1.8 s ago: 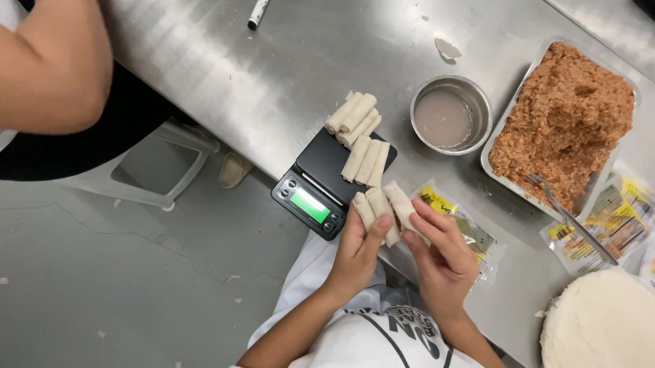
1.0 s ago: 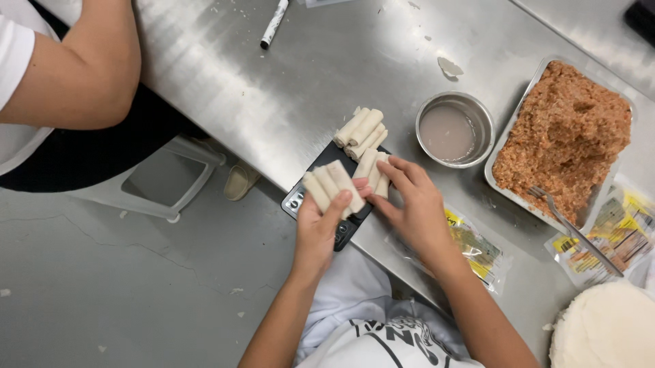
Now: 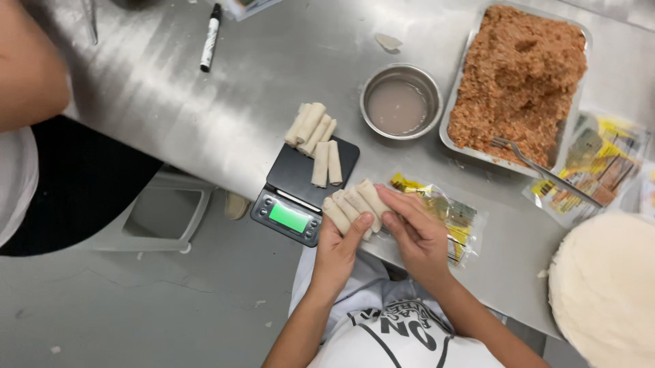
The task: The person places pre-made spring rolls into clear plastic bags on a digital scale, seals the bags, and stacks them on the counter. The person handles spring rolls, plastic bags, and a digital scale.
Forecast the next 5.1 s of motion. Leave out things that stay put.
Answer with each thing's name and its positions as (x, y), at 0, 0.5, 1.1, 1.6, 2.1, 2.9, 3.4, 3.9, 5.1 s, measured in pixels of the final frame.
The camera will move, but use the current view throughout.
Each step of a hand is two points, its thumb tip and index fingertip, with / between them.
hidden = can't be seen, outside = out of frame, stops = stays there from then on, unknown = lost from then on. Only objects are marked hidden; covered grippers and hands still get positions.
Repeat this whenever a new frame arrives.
clear printed plastic bag: (438, 216) (438, 216) (427, 206) (405, 199) (416, 202) (422, 226) (432, 229) (425, 225) (430, 223)
small bunch of spring rolls: (355, 209) (495, 239) (463, 218) (405, 209) (414, 217) (406, 219) (404, 219) (400, 212) (419, 226)
pair of spring rolls: (327, 164) (327, 164) (327, 164) (327, 164) (327, 164) (327, 164) (327, 164) (419, 255) (443, 217)
left hand: (370, 212)/(358, 194) (450, 239)/(445, 213) (465, 232)/(474, 198) (464, 231)/(458, 224) (482, 263)/(482, 252) (486, 280)/(491, 272) (352, 183)/(323, 170) (406, 267)/(414, 240) (409, 205)/(413, 187)
right hand: (382, 215)/(379, 190) (483, 273)/(505, 230) (445, 244)/(445, 211) (430, 252)/(437, 239) (439, 246)/(437, 235) (439, 220)/(425, 207) (424, 252)/(427, 205) (454, 284)/(459, 244) (456, 235)/(455, 205)

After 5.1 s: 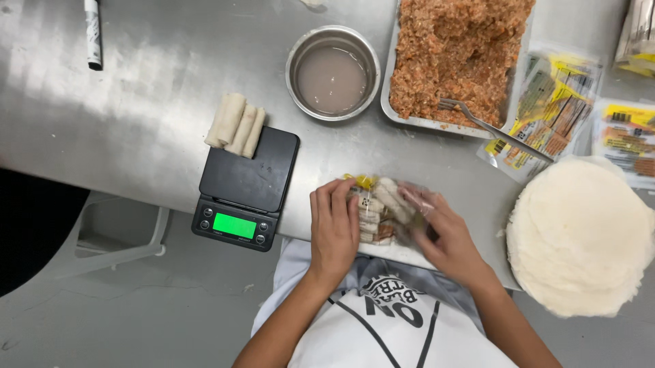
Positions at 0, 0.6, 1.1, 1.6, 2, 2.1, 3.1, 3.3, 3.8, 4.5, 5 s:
clear printed plastic bag: (381, 210) (357, 224) (368, 219) (365, 219) (371, 216) (371, 216) (371, 216) (371, 216) (371, 216) (371, 216) (373, 209)
small bunch of spring rolls: (368, 217) (332, 235) (336, 231) (339, 215) (339, 215) (339, 215) (339, 215) (339, 215) (339, 215) hidden hidden
pair of spring rolls: (394, 199) hidden hidden (349, 183) (349, 183) (349, 183) (349, 183) (349, 183) (349, 183) hidden hidden
large bunch of spring rolls: (236, 125) (236, 125) (236, 125) (228, 125) (293, 146) (355, 182) (392, 205) (406, 204) (403, 205) (483, 230) (434, 223)
pair of spring rolls: hidden hidden hidden hidden hidden hidden (444, 206) (452, 208) (492, 190) stops
left hand: (354, 198)/(355, 178) (411, 194)/(407, 196) (423, 204)/(418, 197) (296, 133)/(269, 108) (315, 157)/(267, 127) (372, 193)/(346, 167) (428, 220)/(417, 202) (438, 220)/(423, 207) (432, 210)/(426, 205) (405, 229)/(392, 174) (359, 190)/(371, 163)
right hand: (408, 220)/(402, 190) (403, 213)/(424, 186) (433, 221)/(435, 180) (414, 247)/(422, 180) (403, 241)/(409, 199) (366, 256)/(382, 212) (442, 230)/(454, 202) (448, 229)/(458, 202) (426, 227)/(440, 200) (472, 258)/(504, 210) (441, 252)/(436, 202)

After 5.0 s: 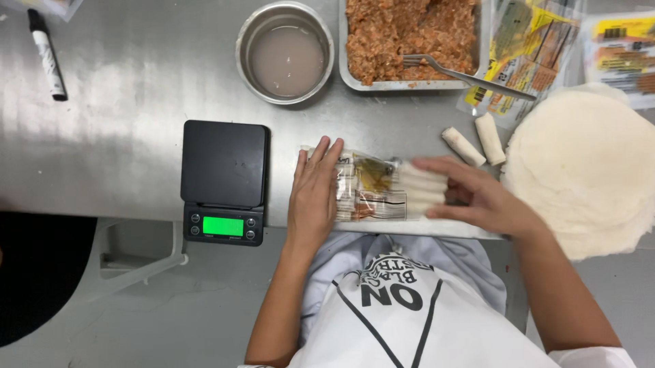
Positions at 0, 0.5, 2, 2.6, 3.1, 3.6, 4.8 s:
large bunch of spring rolls: (424, 190) (429, 201) (429, 184) (427, 182) (385, 200) (386, 206) (391, 206)
pair of spring rolls: (477, 143) (477, 143) (477, 143) (477, 143) (477, 143) (477, 143) (492, 132)
left hand: (334, 171)/(340, 142) (332, 173)/(339, 143) (333, 172)/(338, 144) (334, 171)/(339, 143) (337, 173)/(344, 147) (371, 174)/(354, 139) (382, 180)/(356, 143)
right hand: (431, 219)/(418, 168) (440, 224)/(428, 177) (442, 207)/(424, 161) (439, 211)/(426, 161) (399, 217)/(379, 182) (407, 204)/(391, 191) (484, 155)/(488, 130)

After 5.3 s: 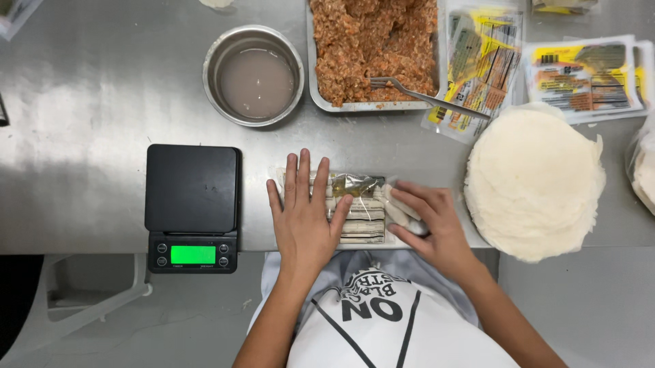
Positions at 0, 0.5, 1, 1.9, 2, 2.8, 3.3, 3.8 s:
clear printed plastic bag: (338, 208) (338, 209) (336, 211) (529, 176) (579, 91) outside stops
pair of spring rolls: (399, 208) (381, 186) (363, 187) hidden hidden hidden hidden hidden
left hand: (352, 195)/(326, 160) (353, 197)/(326, 161) (361, 205)/(358, 171) (365, 212)/(368, 202) (366, 209)/(369, 199) (367, 199)/(369, 195) stops
right hand: (390, 225)/(394, 192) (399, 200)/(408, 176) (395, 236)/(406, 184) (570, 140)/(567, 146) (639, 59)/(632, 64) (575, 104)/(582, 83) (528, 164)/(540, 136) (536, 155)/(557, 131)

